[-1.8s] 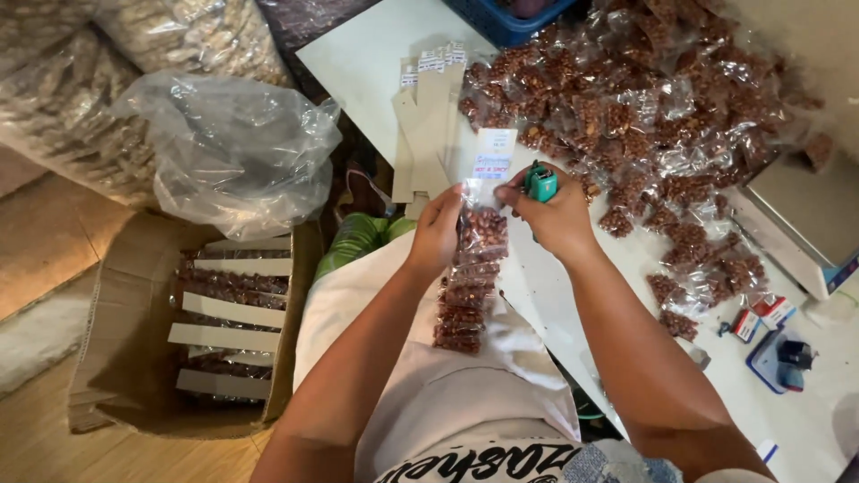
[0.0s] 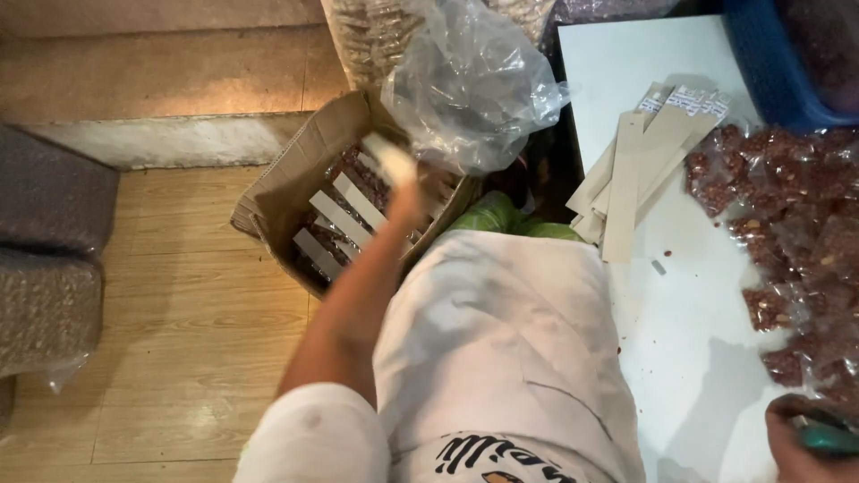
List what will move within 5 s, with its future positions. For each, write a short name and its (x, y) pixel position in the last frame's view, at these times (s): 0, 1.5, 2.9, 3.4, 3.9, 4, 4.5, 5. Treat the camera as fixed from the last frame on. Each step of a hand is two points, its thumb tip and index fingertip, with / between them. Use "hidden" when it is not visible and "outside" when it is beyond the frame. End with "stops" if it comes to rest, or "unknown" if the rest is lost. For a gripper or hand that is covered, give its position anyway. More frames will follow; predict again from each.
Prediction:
teal stapler: (829, 439) (771, 268) (708, 319) (724, 313) (749, 297) (759, 292) (686, 274) (692, 315)
labelled cardboard strip: (623, 188) (622, 202) (708, 222) (731, 192) (712, 180) (718, 179) (761, 199) (679, 201)
small peanut packet: hidden hidden (628, 313) (648, 319) (646, 301) (647, 300) (629, 297) (612, 295)
left hand: (428, 180)/(437, 174) (565, 224)/(573, 242) (641, 277)/(638, 275) (657, 283)/(656, 273) (646, 272)/(646, 258) (647, 275)/(650, 261) (646, 281)/(656, 262) (634, 272)/(636, 245)
right hand: (803, 411)/(802, 417) (749, 277)/(774, 247) (666, 313)/(667, 313) (673, 307)/(685, 309) (719, 272)/(711, 284) (777, 250)/(738, 265) (722, 251)/(703, 257) (683, 314)/(701, 312)

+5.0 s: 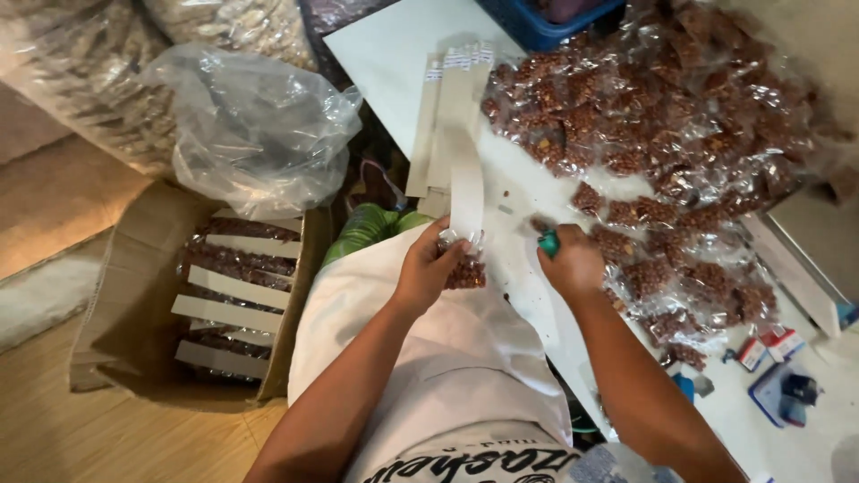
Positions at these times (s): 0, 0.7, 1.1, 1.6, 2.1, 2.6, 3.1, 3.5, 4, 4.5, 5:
teal stapler: (549, 243) (534, 227) (517, 216) (553, 254) (542, 239) (555, 225) (548, 249) (689, 312) (547, 258) (556, 236) (596, 248)
labelled cardboard strip: (464, 168) (490, 150) (540, 142) (466, 179) (496, 170) (525, 153) (573, 182) (455, 205) (513, 204) (515, 190) (524, 201)
small peanut packet: (464, 271) hidden hidden hidden hidden hidden hidden (455, 319) (476, 332) (483, 336) (490, 340)
small peanut packet: hidden (484, 262) (475, 267) (465, 273) hidden hidden hidden (459, 301) (483, 313) (478, 315) (472, 318)
small peanut packet: hidden hidden (577, 249) (573, 244) (484, 268) (484, 266) (502, 296) (465, 280) hidden hidden hidden
small peanut packet: hidden hidden hidden hidden hidden hidden hidden (650, 319) (494, 288) (501, 281) (504, 304)
left hand: (469, 243)/(463, 217) (476, 241)/(483, 236) (480, 247)/(489, 214) (452, 241)/(455, 247) (469, 240)/(478, 233) (482, 243)/(484, 222) (495, 269)/(501, 245) (461, 253)/(454, 260) (487, 253)/(491, 254) (487, 266)/(493, 236) (487, 275)/(496, 267)
right hand: (542, 246)/(554, 237) (503, 233)/(509, 228) (541, 159)/(523, 180) (541, 264)/(567, 244) (514, 252)/(518, 243) (544, 195)/(535, 207) (561, 208)/(549, 213) (646, 304)/(662, 316) (520, 271)/(521, 258) (563, 201)/(548, 219) (580, 244)/(576, 246)

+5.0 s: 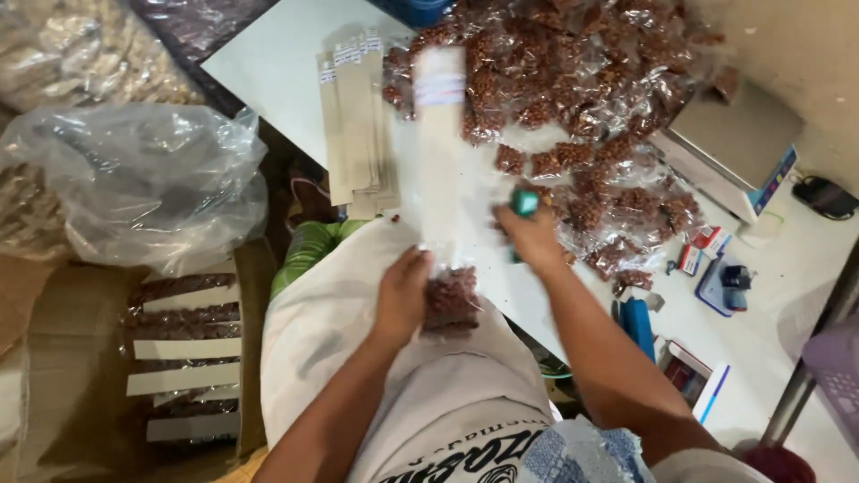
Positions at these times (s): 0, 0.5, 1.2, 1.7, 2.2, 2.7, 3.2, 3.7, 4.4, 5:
teal stapler: (523, 207) (539, 248) (463, 195) (484, 164) (511, 186) (450, 194) (430, 197) (557, 180) (452, 186) (434, 184)
labelled cardboard strip: (442, 181) (405, 206) (416, 187) (410, 195) (398, 209) (403, 192) (418, 197) (361, 226) (403, 194) (417, 191)
small peanut packet: (448, 325) (425, 328) (425, 323) (435, 318) (428, 326) (425, 323) (420, 322) (415, 321) (411, 325) (406, 324)
small peanut packet: (452, 286) (423, 269) hidden hidden hidden hidden hidden hidden hidden hidden
small peanut packet: hidden (494, 271) (432, 259) (439, 263) (417, 254) hidden hidden hidden hidden hidden
small peanut packet: hidden hidden hidden hidden (470, 240) (417, 243) (399, 245) (382, 246) hidden hidden
small peanut packet: hidden hidden hidden hidden hidden hidden hidden (524, 200) (409, 228) (421, 239)
left hand: (427, 263)/(435, 252) (418, 247)/(405, 234) (413, 247)/(407, 217) (417, 243)/(406, 228) (404, 230)/(398, 231) (399, 226)/(403, 218) (406, 233)/(402, 200) (365, 218)/(365, 224) (381, 200)/(394, 197) (407, 220)/(406, 193)
right hand: (508, 206)/(506, 210) (523, 271)/(519, 261) (452, 158)/(452, 177) (463, 167)/(471, 171) (491, 207)/(489, 201) (431, 207)/(434, 203) (444, 144)/(426, 153) (531, 195)/(552, 198) (424, 202)/(433, 198) (444, 125)/(434, 141)

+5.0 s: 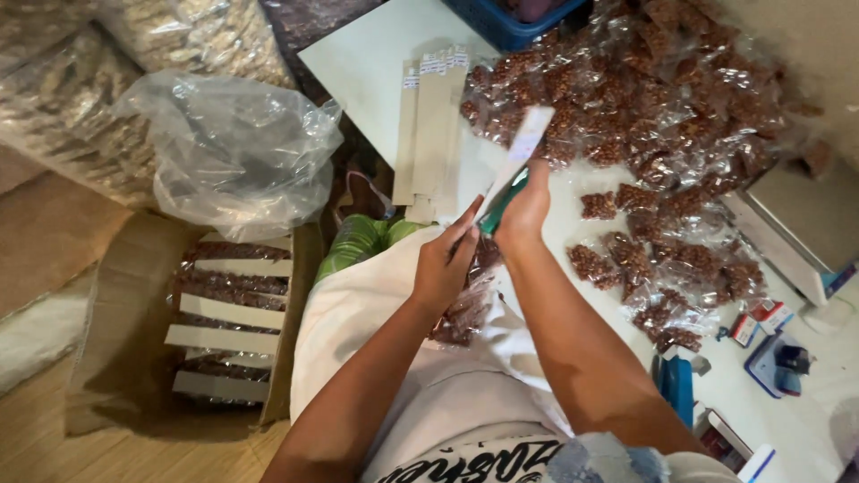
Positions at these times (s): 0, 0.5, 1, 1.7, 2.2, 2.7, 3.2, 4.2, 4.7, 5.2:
teal stapler: (502, 204) (585, 203) (562, 219) (537, 184) (505, 203) (619, 263) (586, 264) (515, 192) (562, 206) (608, 221)
labelled cardboard strip: (486, 208) (487, 230) (454, 225) (479, 222) (486, 224) (449, 225) (464, 229) (491, 231) (476, 226) (480, 224)
small peanut packet: (452, 334) (463, 338) (472, 342) (469, 343) (471, 342) (467, 345) (470, 344) (468, 344) hidden hidden
small peanut packet: (482, 255) (497, 325) (460, 253) hidden hidden hidden hidden hidden hidden hidden
small peanut packet: hidden hidden (514, 226) (480, 246) (471, 245) (461, 245) (468, 248) hidden hidden hidden
small peanut packet: hidden hidden hidden hidden (597, 266) (584, 269) (539, 278) (495, 247) hidden hidden
left hand: (473, 234)/(476, 208) (483, 270)/(472, 292) (457, 218)/(453, 213) (467, 225)/(468, 213) (472, 235)/(476, 209) (449, 213)/(438, 223) (470, 217)/(464, 210) (486, 229)/(491, 213) (477, 207)/(477, 207) (475, 206)/(470, 199)
right hand: (526, 150)/(510, 164) (570, 191)/(589, 201) (538, 234)/(543, 224) (526, 154)/(521, 164) (531, 156)/(512, 171) (601, 279)/(623, 275) (556, 275)/(555, 269) (548, 139)/(521, 156) unknown

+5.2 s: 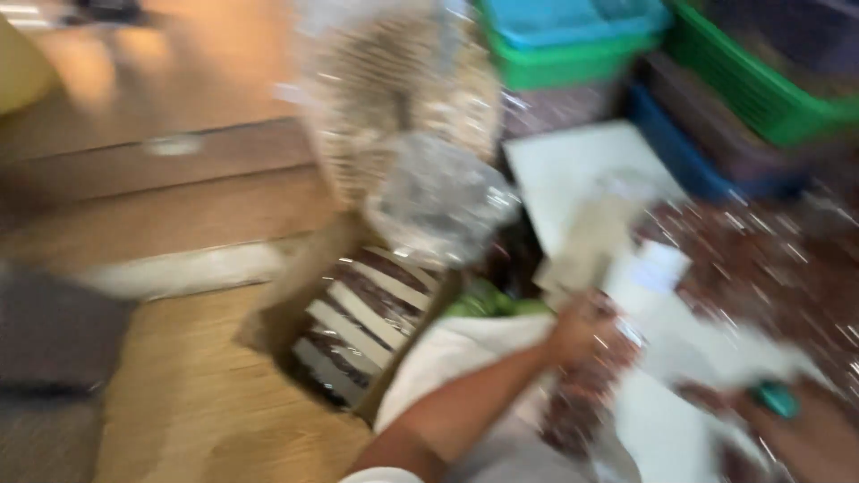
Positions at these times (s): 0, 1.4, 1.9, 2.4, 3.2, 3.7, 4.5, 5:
teal stapler: (774, 398) (729, 339) hidden hidden (711, 425) (750, 452) (640, 371) (685, 410)
labelled cardboard strip: (617, 338) (613, 357) (354, 289) (327, 377) stops
labelled cardboard strip: hidden hidden hidden hidden (600, 238) (589, 247) (558, 242) (542, 253)
small peanut packet: (703, 397) (610, 378) (352, 318) hidden hidden hidden hidden hidden
left hand: (619, 319)/(616, 311) (614, 352)/(614, 344) (348, 296)/(331, 281) (390, 374)/(387, 381) (579, 291)/(554, 279) (580, 291)/(548, 289) (531, 341)/(533, 334) (527, 334)/(528, 330)
right hand: (732, 403)/(736, 420) (777, 317)/(763, 303) unknown

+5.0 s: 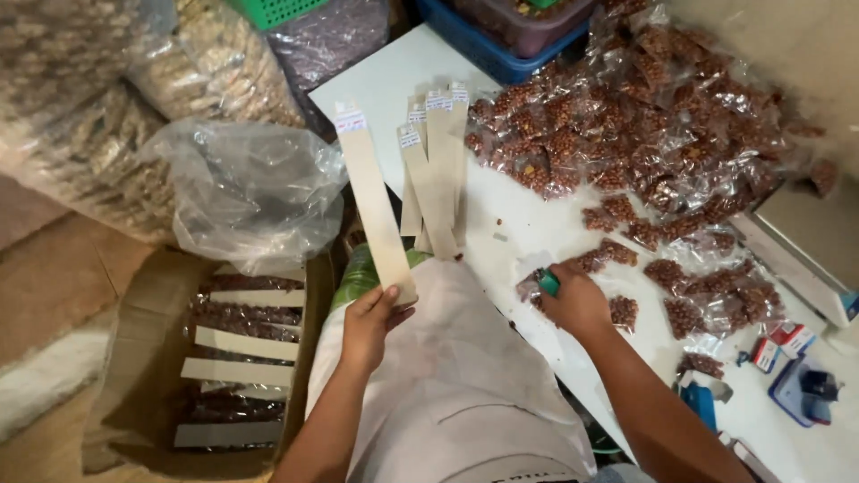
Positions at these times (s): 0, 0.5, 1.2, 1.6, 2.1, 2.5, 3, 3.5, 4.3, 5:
teal stapler: (548, 283) (501, 276) (499, 267) (499, 263) (484, 250) (502, 269) (620, 270) (508, 275) (507, 279) (578, 309)
labelled cardboard strip: (374, 204) (445, 207) (433, 178) (427, 165) (452, 157) (501, 168) (444, 203) (455, 226) (567, 196) (478, 248)
small peanut packet: (533, 286) (463, 310) (460, 301) (462, 299) (462, 294) (470, 313) (464, 316) hidden hidden hidden
small peanut packet: hidden hidden hidden hidden hidden hidden (614, 314) (469, 318) (482, 326) (472, 338)
left hand: (396, 289)/(397, 283) (445, 284)/(453, 279) (441, 273)/(450, 266) (436, 275)/(442, 263) (446, 274)/(451, 263) (458, 289)/(460, 276) (460, 290)/(461, 276) (453, 285)/(462, 286) (475, 312)/(481, 290) (479, 303)/(469, 286)
right hand: (539, 294)/(545, 278) (473, 291)/(481, 288) (470, 281)/(481, 278) (467, 280)/(480, 272) (496, 198)/(479, 223) (500, 232)/(498, 241) (603, 278)/(616, 281) (479, 288)/(483, 278) (524, 237)/(508, 255) (550, 320)/(550, 306)

